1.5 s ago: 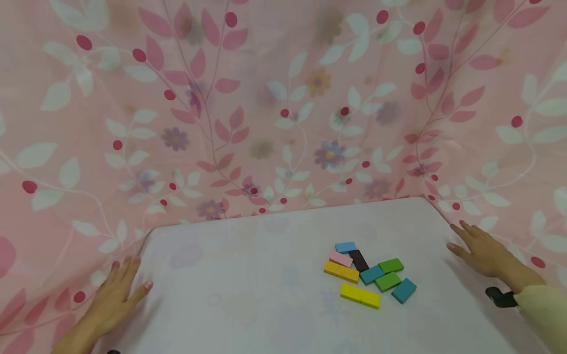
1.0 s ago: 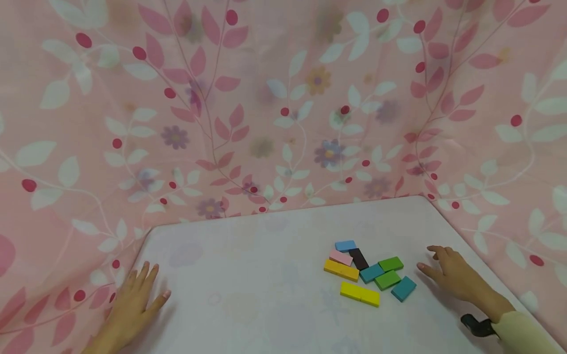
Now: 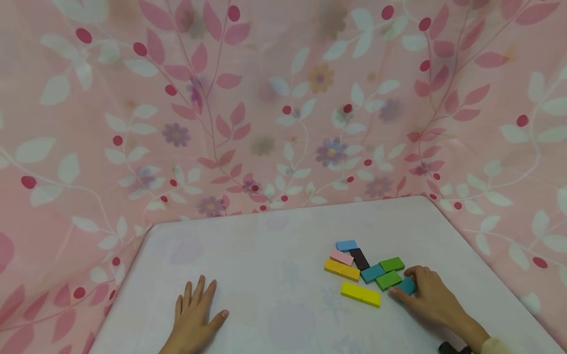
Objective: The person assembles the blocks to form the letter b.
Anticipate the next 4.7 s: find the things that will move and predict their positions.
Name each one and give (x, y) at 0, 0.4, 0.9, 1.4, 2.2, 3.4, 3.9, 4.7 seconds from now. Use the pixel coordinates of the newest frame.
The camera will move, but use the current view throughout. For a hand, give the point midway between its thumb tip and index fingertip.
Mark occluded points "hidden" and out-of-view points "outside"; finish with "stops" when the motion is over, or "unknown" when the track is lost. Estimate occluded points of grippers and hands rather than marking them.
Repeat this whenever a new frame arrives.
teal block: (405, 287) (404, 287) (404, 287) (407, 290) (412, 304) (344, 325) (295, 311) (279, 311)
right hand: (398, 284) (395, 284) (395, 286) (398, 288) (404, 307) (335, 330) (288, 316) (274, 312)

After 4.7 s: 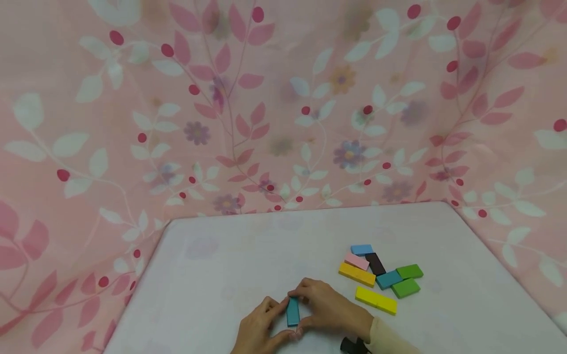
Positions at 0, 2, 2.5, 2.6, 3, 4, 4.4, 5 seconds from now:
green block: (406, 288) (421, 335) hidden hidden hidden (299, 282) (289, 285) (289, 284)
right hand: (288, 313) (418, 343) unknown

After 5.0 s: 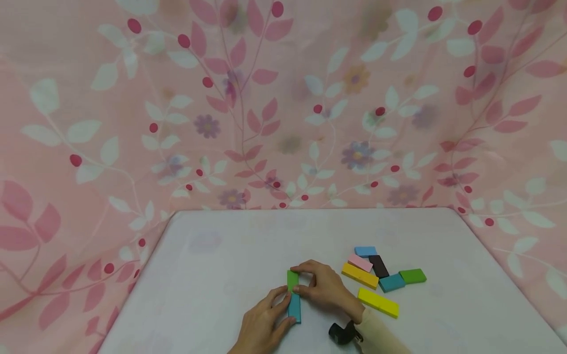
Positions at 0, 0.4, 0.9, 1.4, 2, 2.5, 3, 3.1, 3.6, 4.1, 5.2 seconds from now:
long orange block: (360, 275) (360, 275) (360, 275) (360, 275) (360, 275) (359, 275) (358, 274) (356, 273) (341, 269) (339, 270) (304, 247)
right hand: (289, 282) (291, 285) (291, 286) (293, 287) (292, 288) (324, 264) (363, 277) (360, 277) (343, 279) (340, 272) (303, 252)

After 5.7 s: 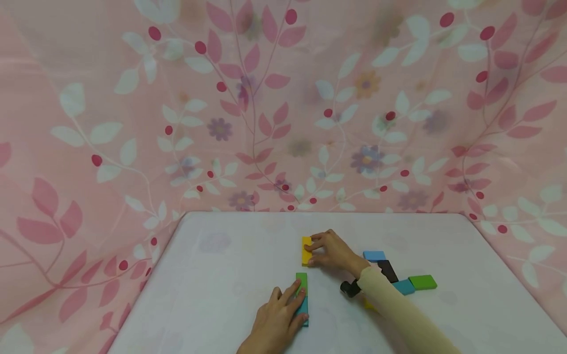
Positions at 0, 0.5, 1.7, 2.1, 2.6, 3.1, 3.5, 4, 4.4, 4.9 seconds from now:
long yellow block: (369, 306) (369, 306) (369, 306) (369, 306) (369, 306) (377, 305) (350, 295) (340, 283) (327, 258) (313, 237)
right hand: (305, 256) (301, 261) (304, 260) (349, 277) (375, 300) (363, 297) (341, 286) (338, 285) (328, 260) (314, 238)

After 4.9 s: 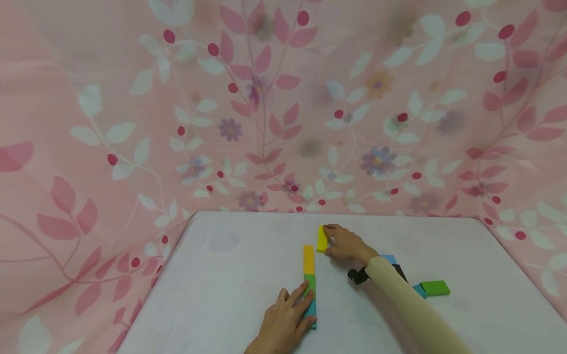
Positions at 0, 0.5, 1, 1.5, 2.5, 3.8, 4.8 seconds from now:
long yellow block: (322, 239) (313, 230) (309, 232) stops
pink block: (380, 270) (380, 270) (380, 270) (380, 270) (380, 270) (350, 272) (327, 258)
right hand: (323, 240) (314, 232) (310, 231) (308, 231) (370, 260) (354, 276) (331, 265)

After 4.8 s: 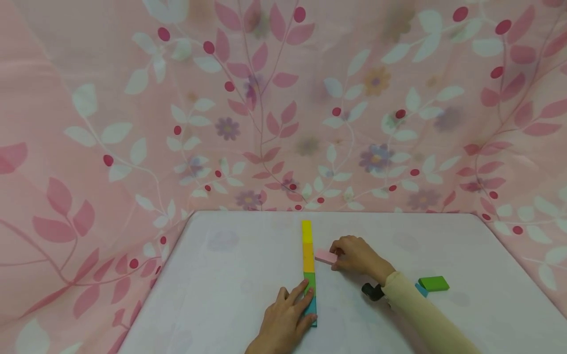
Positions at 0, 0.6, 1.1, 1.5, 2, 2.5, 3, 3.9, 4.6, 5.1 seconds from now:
light blue block: (382, 259) (382, 259) (382, 259) (383, 269) (374, 268) (357, 262) (349, 260) stops
teal block: (422, 289) (422, 289) (422, 289) (422, 289) (422, 289) (422, 289) (422, 289) (422, 289) (422, 289) (426, 304)
right hand: (331, 263) (328, 256) (346, 252) (380, 272) (374, 273) (357, 266) (351, 264) (351, 263) (396, 275) (406, 300)

